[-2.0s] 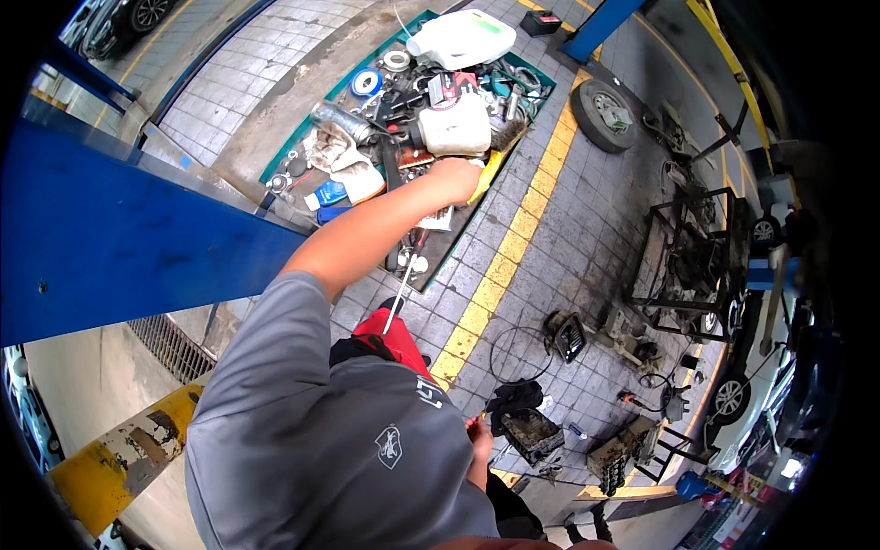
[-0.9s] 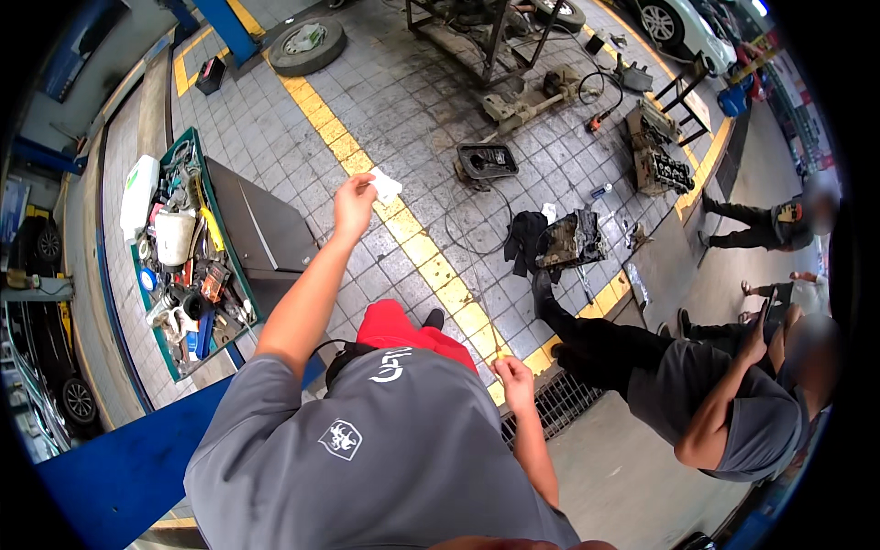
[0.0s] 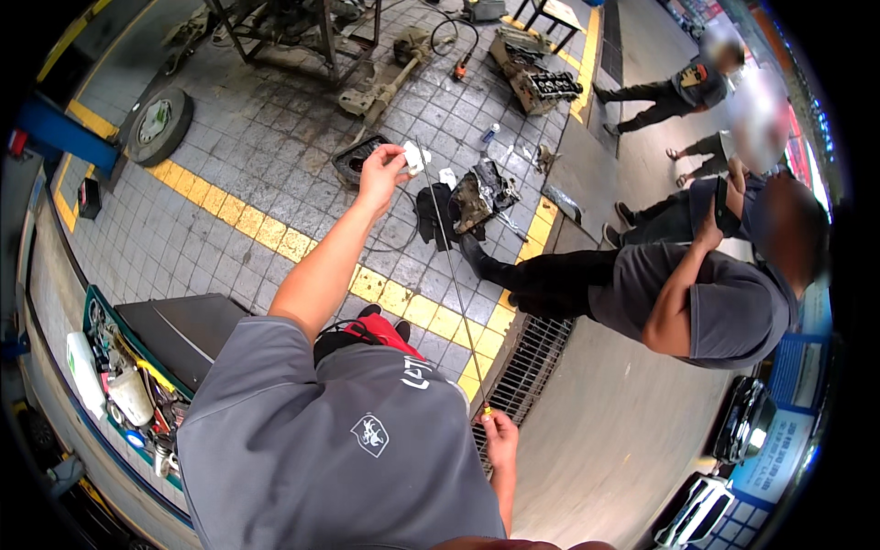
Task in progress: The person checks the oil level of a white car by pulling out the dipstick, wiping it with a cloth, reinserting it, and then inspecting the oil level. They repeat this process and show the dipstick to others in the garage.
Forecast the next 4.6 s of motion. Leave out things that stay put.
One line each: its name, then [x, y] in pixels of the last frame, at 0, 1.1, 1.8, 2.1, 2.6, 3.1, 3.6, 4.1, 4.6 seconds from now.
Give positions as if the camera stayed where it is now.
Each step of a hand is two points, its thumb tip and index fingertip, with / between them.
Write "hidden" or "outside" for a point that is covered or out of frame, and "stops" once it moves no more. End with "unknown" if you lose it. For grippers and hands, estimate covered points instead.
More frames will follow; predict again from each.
oil dipstick with yellow handle: [452, 275] [472, 307] [478, 313] [477, 311] [485, 315] [495, 330] [516, 395] [521, 459] [567, 451]
crumpled white wiping cloth: [414, 158] [483, 183] [482, 188] [464, 185] [480, 183] [486, 196] [537, 288] [577, 395] [605, 393]
left hand: [403, 154]/[404, 152] [475, 180]/[481, 172] [487, 185]/[492, 183] [464, 183]/[466, 181] [474, 178]/[486, 174] [486, 196]/[493, 190] [538, 272]/[544, 281] [584, 391]/[582, 396] [609, 390]/[608, 393]
right hand: [484, 417]/[481, 417] [459, 433]/[461, 431] [469, 440]/[472, 441] [487, 439]/[495, 436] [498, 442]/[491, 444] [503, 457]/[500, 456] [489, 494]/[489, 496] [454, 531]/[451, 528] [504, 516]/[505, 520]

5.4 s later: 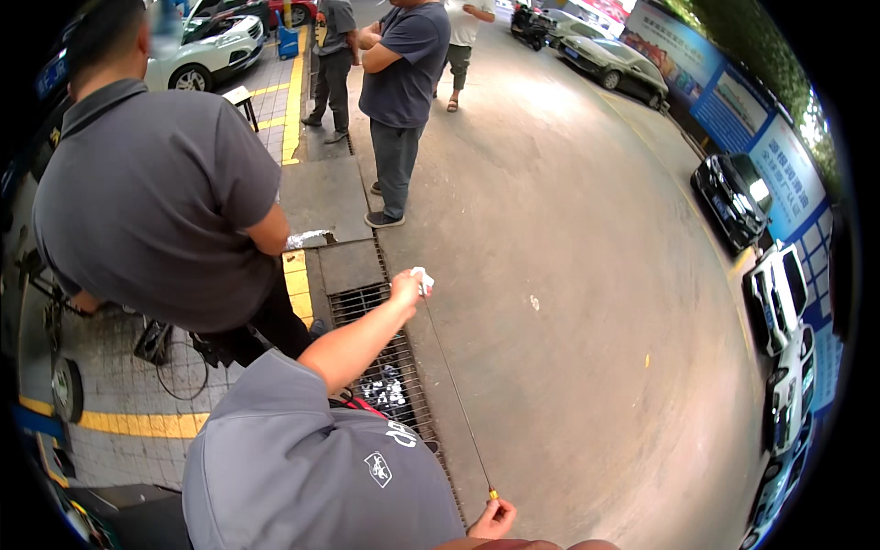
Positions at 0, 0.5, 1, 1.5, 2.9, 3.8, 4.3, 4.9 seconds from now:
oil dipstick with yellow handle: [455, 389] [512, 325] [543, 246] [558, 206] [501, 139] [512, 127] [512, 124] [500, 124]
crumpled white wiping cloth: [422, 280] [457, 232] [488, 181] [507, 148] [440, 110] [482, 92] [489, 85] [463, 88]
left hand: [422, 270]/[424, 273] [454, 225]/[459, 226] [483, 174]/[490, 176] [499, 143]/[502, 139] [436, 109]/[439, 107] [479, 91]/[478, 89] [484, 86]/[483, 80] [458, 89]/[460, 85]
right hand: [496, 503]/[499, 502] [577, 412]/[571, 417] [615, 322]/[608, 329] [615, 271]/[615, 272] [569, 168]/[573, 176] [572, 162]/[569, 164] [570, 161]/[575, 172] [569, 160]/[570, 167]

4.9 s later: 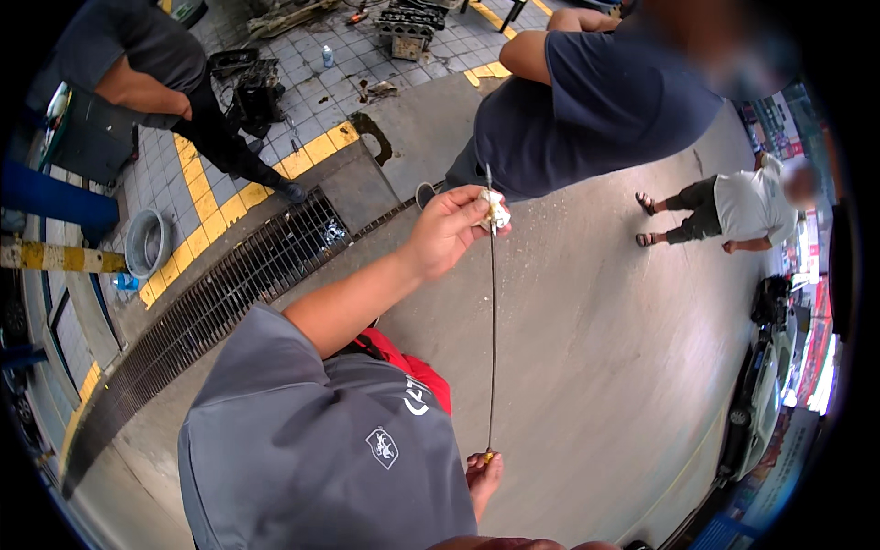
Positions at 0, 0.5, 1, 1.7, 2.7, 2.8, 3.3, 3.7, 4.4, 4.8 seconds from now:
oil dipstick with yellow handle: [494, 323] [601, 344] [647, 368] [676, 330] [705, 235] [705, 221] [685, 150] [684, 108] [652, 41] [638, 11]
crumpled white wiping cloth: [495, 210] [590, 230] [663, 295] [692, 268] [694, 177] [689, 163] [628, 116] [642, 76] [620, 14] outside
left hand: [482, 200]/[499, 200] [595, 225]/[610, 224] [676, 291]/[681, 295] [702, 265]/[704, 270] [702, 174]/[702, 176] [697, 160]/[696, 162] [635, 113]/[635, 112] [648, 73]/[645, 72] [624, 11]/[623, 11] outside
right hand: [502, 456]/[488, 458] [593, 458]/[595, 454] [613, 472]/[612, 466] [638, 417]/[634, 417] [704, 305]/[703, 308] [710, 288]/[709, 290] [723, 176]/[721, 176] [710, 134]/[710, 139] [680, 71]/[679, 73] [662, 40]/[663, 42]

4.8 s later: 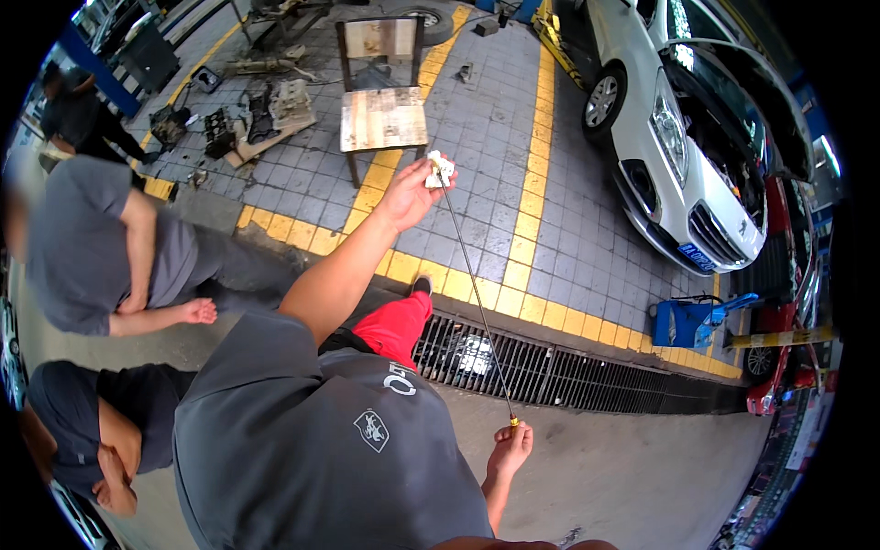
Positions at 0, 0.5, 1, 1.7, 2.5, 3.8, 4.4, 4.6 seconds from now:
oil dipstick with yellow handle: [477, 300] [575, 191] [606, 104] [660, 84] [713, 165] [689, 124] [695, 113] [695, 118]
crumpled white wiping cloth: [439, 169] [534, 111] [544, 32] [621, 41] [689, 122] [690, 139] stops
left hand: [428, 162]/[443, 156] [531, 102]/[537, 107] [539, 28]/[541, 28] [621, 36]/[622, 38] [690, 122]/[690, 120] [688, 137]/[686, 139] [693, 126]/[684, 121] [691, 130]/[684, 126]
right hand: [525, 423]/[516, 427] [622, 299]/[615, 301] [659, 172]/[657, 176] [704, 141]/[703, 142] [746, 134]/[742, 134] [690, 109]/[689, 110] [692, 94]/[693, 97] [692, 92]/[692, 94]

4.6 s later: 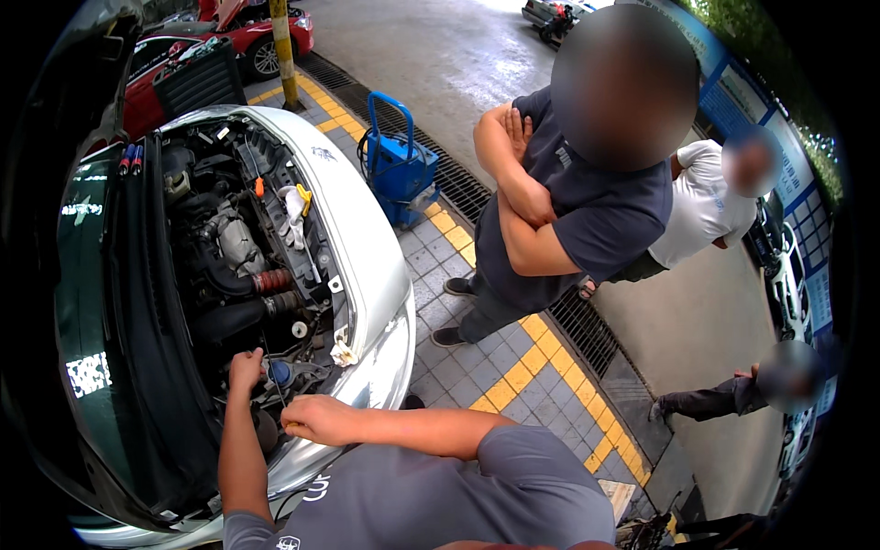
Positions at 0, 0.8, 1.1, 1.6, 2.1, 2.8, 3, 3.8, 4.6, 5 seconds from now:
oil dipstick with yellow handle: [267, 366] [269, 355] [263, 346] [266, 345] [269, 337] hidden hidden [273, 354] [447, 380] [503, 395]
left hand: [259, 349]/[262, 366] [263, 335]/[272, 345] [258, 348]/[269, 353] [322, 400]/[312, 383] [340, 404]/[330, 396] [342, 407]/[333, 398] [342, 406]/[333, 398] [287, 376]/[303, 371] [391, 396]/[413, 391] [470, 444]/[492, 435]
right hand: [292, 432]/[293, 426] [285, 371]/[288, 370] [273, 359]/[271, 358] [274, 346]/[273, 338] [267, 334]/[275, 342] [266, 334]/[273, 340] [266, 336]/[274, 342] [296, 368]/[314, 369] [620, 420]/[605, 424] [640, 430]/[631, 430]

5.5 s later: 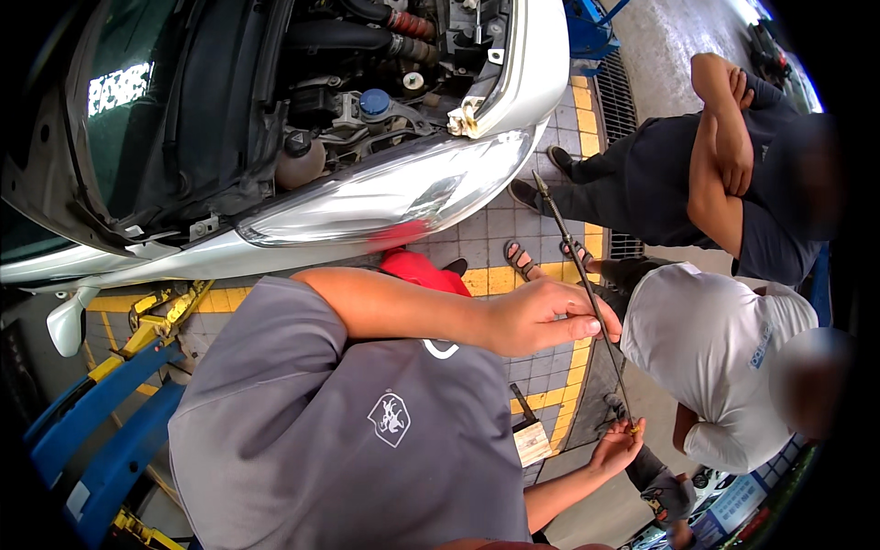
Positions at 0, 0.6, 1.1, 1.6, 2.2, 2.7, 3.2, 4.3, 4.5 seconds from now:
oil dipstick with yellow handle: [594, 302] [584, 307] [578, 310] [572, 307] [564, 302] [550, 281] [547, 283] [542, 254] [534, 249]
left hand: [595, 329]/[610, 333] [583, 323]/[600, 330] [575, 328]/[593, 333] [565, 325]/[588, 324] [558, 318]/[584, 318] [489, 200]/[522, 206] [466, 175]/[522, 214] [468, 122]/[530, 172] [477, 126]/[519, 165]
right hand: [639, 433]/[643, 416] [631, 443]/[639, 427] [619, 452]/[630, 439] [616, 451]/[632, 443] [616, 448]/[627, 450] [601, 433]/[610, 425] [601, 429]/[608, 420] [578, 407]/[579, 396] [571, 403]/[571, 392]

